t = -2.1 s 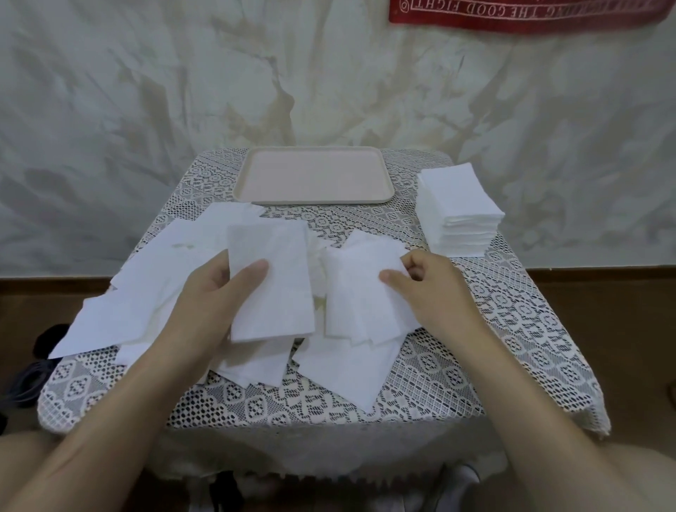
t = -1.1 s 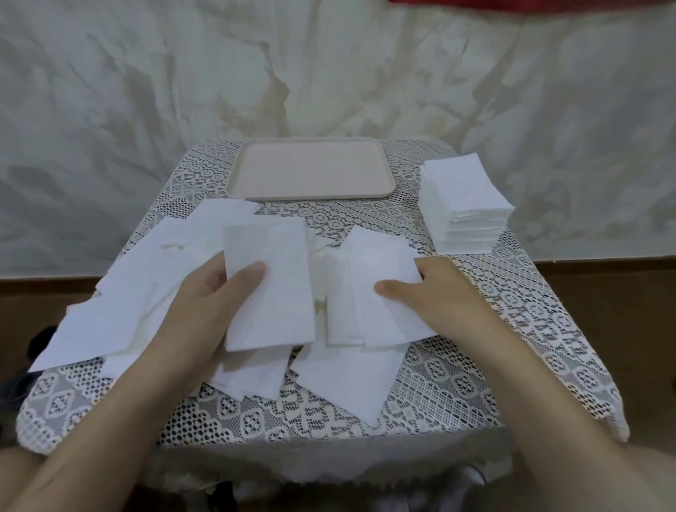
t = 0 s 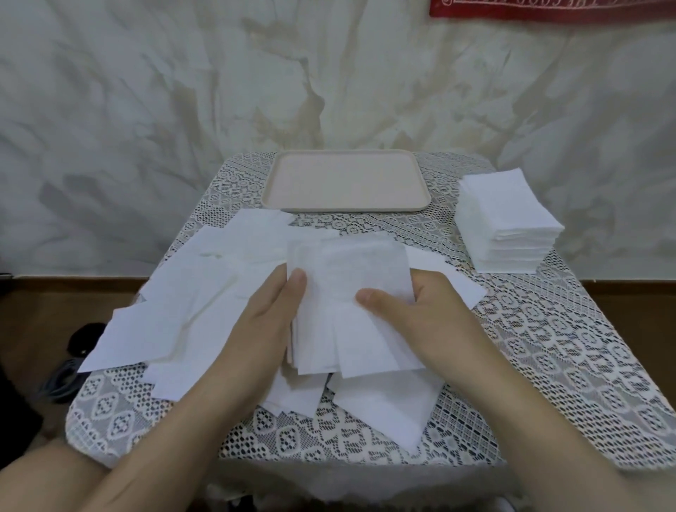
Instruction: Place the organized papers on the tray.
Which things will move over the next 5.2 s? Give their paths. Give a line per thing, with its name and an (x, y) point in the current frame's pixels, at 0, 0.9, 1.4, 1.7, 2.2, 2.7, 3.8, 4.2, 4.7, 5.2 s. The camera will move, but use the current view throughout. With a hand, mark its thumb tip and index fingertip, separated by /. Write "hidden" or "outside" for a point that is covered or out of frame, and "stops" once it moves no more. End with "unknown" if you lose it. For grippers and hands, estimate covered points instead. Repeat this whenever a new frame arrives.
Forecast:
stack of white paper napkins: (312, 308) (313, 307) (319, 308) (336, 306) (330, 304) (333, 318) (320, 307) stops
few white paper napkins: (364, 306) (351, 310) (357, 310) hidden hidden hidden hidden hidden hidden hidden
left hand: (300, 267)/(322, 261) (303, 271)/(323, 262) (305, 274)/(322, 267) (312, 271)/(323, 260) (312, 279)/(317, 265) (319, 290)/(323, 282) (314, 279)/(313, 276) (316, 280)/(317, 274) (316, 278)/(318, 271) (308, 281)/(317, 273)
right hand: (364, 290)/(367, 305) (356, 285)/(380, 309) (375, 289)/(390, 302) (361, 291)/(372, 302) (357, 283)/(366, 295) (377, 313)/(382, 334) (405, 283)/(409, 270) (426, 308)/(444, 313) (425, 311)/(431, 313) (423, 303)/(425, 299)

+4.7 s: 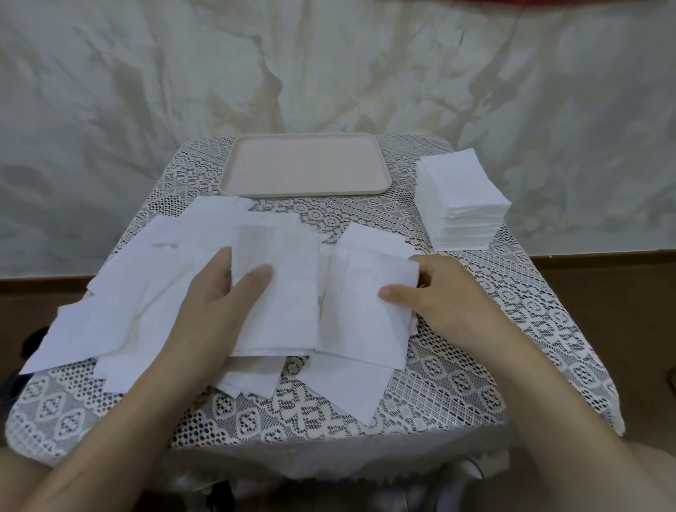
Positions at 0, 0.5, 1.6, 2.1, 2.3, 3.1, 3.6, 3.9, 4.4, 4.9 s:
few white paper napkins: (365, 306) (368, 303) (388, 328) (378, 312) (377, 292) (398, 302) (407, 283) (433, 238) (345, 260) (331, 260)
left hand: (269, 262)/(273, 256) (263, 266)/(272, 258) (265, 268)/(273, 262) (266, 267)/(275, 257) (268, 263)/(273, 254) (274, 266)/(278, 255) (274, 265)/(279, 257) (267, 256)/(274, 254) (251, 244)/(253, 232) (263, 259)/(277, 248)
right hand: (383, 290)/(389, 292) (380, 282)/(384, 279) (392, 320)/(420, 314) (389, 287)/(393, 270) (383, 264)/(385, 262) (403, 290)/(403, 281) (407, 277)/(407, 267) (438, 234)/(433, 222) (338, 253)/(340, 253) (344, 250)/(342, 257)

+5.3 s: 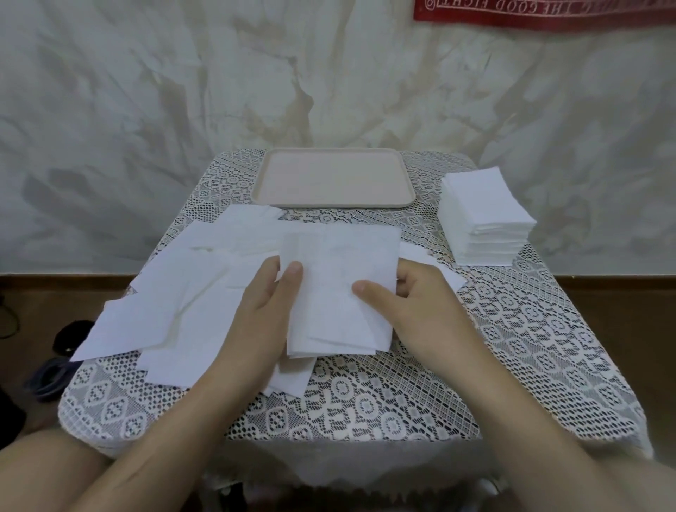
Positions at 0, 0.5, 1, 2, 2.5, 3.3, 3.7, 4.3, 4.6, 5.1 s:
stack of white paper napkins: (319, 293) (311, 292) (318, 293) (304, 252) (304, 259) (309, 252) (314, 252) (326, 304) (327, 289) (313, 279)
left hand: (298, 261)/(316, 263) (291, 264)/(304, 263) (302, 267)/(306, 259) (306, 259)/(288, 232) (305, 273)/(281, 239) (304, 259)/(298, 231) (305, 262)/(303, 234) (316, 276)/(305, 261) (318, 256)/(321, 247) (308, 267)/(311, 257)
right hand: (358, 281)/(353, 279) (365, 276)/(363, 281) (337, 278)/(344, 287) (332, 253)/(335, 234) (334, 265)/(328, 248) (330, 263)/(332, 243) (337, 259)/(336, 242) (338, 278)/(331, 280) (347, 274)/(338, 279) (405, 278)/(418, 274)

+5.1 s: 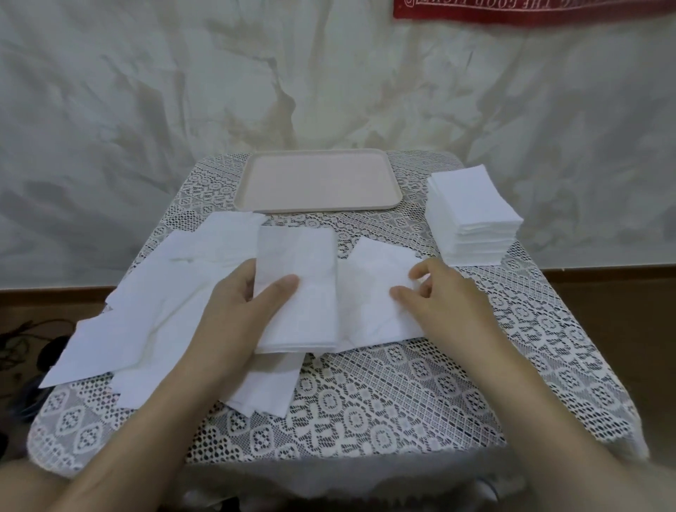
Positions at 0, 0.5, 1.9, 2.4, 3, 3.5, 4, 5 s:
stack of white paper napkins: (297, 289) (293, 297) (291, 294) (288, 300) stops
few white paper napkins: (376, 296) (381, 296) (428, 239) (373, 308) (376, 317) (398, 311) (389, 301) (389, 301)
left hand: (291, 276)/(294, 266) (287, 286)/(292, 273) (278, 280)/(290, 268) stops
right hand: (393, 283)/(406, 278) (397, 277)/(402, 274) (436, 227)/(432, 231) (378, 276)/(381, 260) (380, 296)/(380, 296) (415, 288)/(415, 284) (394, 272)/(396, 264) (389, 284)/(390, 286)

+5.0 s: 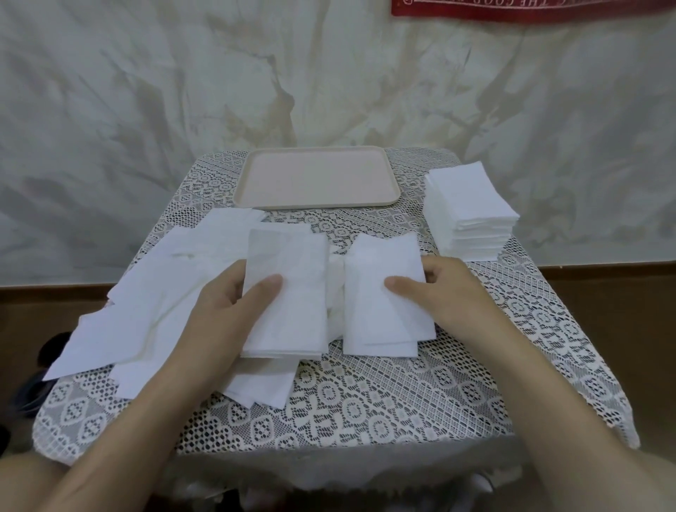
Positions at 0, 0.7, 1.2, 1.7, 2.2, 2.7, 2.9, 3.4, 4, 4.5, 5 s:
stack of white paper napkins: (286, 293) (300, 296) (302, 295) (311, 293) (310, 291) (295, 289) stops
few white paper napkins: (387, 295) (326, 281) (325, 278) (318, 290) hidden hidden hidden hidden hidden hidden hidden
few white paper napkins: hidden hidden hidden hidden hidden (370, 292) (370, 292) (374, 290) (381, 304) (393, 300) (405, 328)
left hand: (273, 276)/(286, 268) (281, 269)/(299, 262) (288, 275)/(298, 262) (296, 275)/(298, 263) (284, 279)/(296, 260) (285, 281)/(286, 265) (290, 282)/(287, 265) (284, 283)/(286, 264) (290, 284)/(288, 264) (295, 286)/(288, 265) (286, 282)/(290, 264)
right hand: (387, 278)/(387, 281) (333, 267)/(333, 265) (342, 259)/(351, 266) (330, 279)/(341, 289) (331, 279)/(333, 294) (379, 288)/(382, 285) (378, 285)/(382, 278) (395, 273)/(393, 277) (389, 299)/(391, 301) (386, 277)/(399, 285) (401, 305)/(414, 313)

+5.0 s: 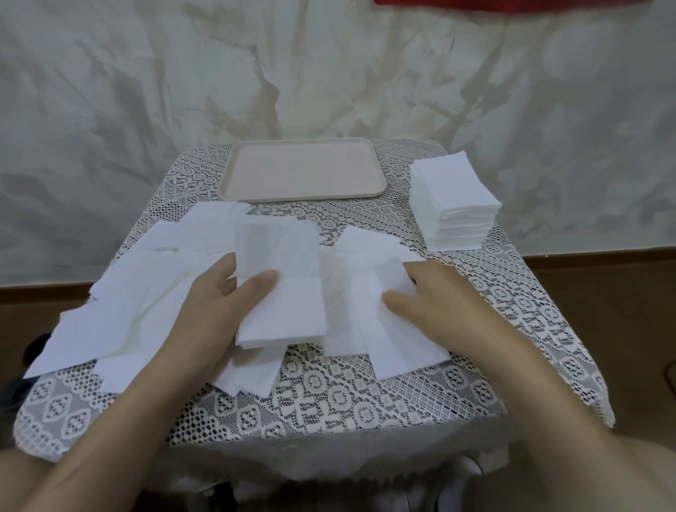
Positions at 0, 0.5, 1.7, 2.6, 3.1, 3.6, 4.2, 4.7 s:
few white paper napkins: (391, 317) (373, 315) (386, 293) (380, 284) (379, 293) (347, 286) (315, 292) (312, 287)
left hand: (270, 273)/(275, 256) (270, 275)/(275, 258) (267, 273)/(271, 255) (266, 274)/(271, 257) (261, 269)/(270, 252) (264, 260)/(275, 253) (267, 268)/(276, 257) (264, 267)/(279, 258)
right hand: (387, 295)/(400, 303) (365, 285)/(379, 287) (408, 265)/(416, 280) (377, 273)/(393, 272) (383, 278)/(383, 275) (365, 262)/(357, 262) (333, 268)/(327, 269) (327, 252)/(323, 250)

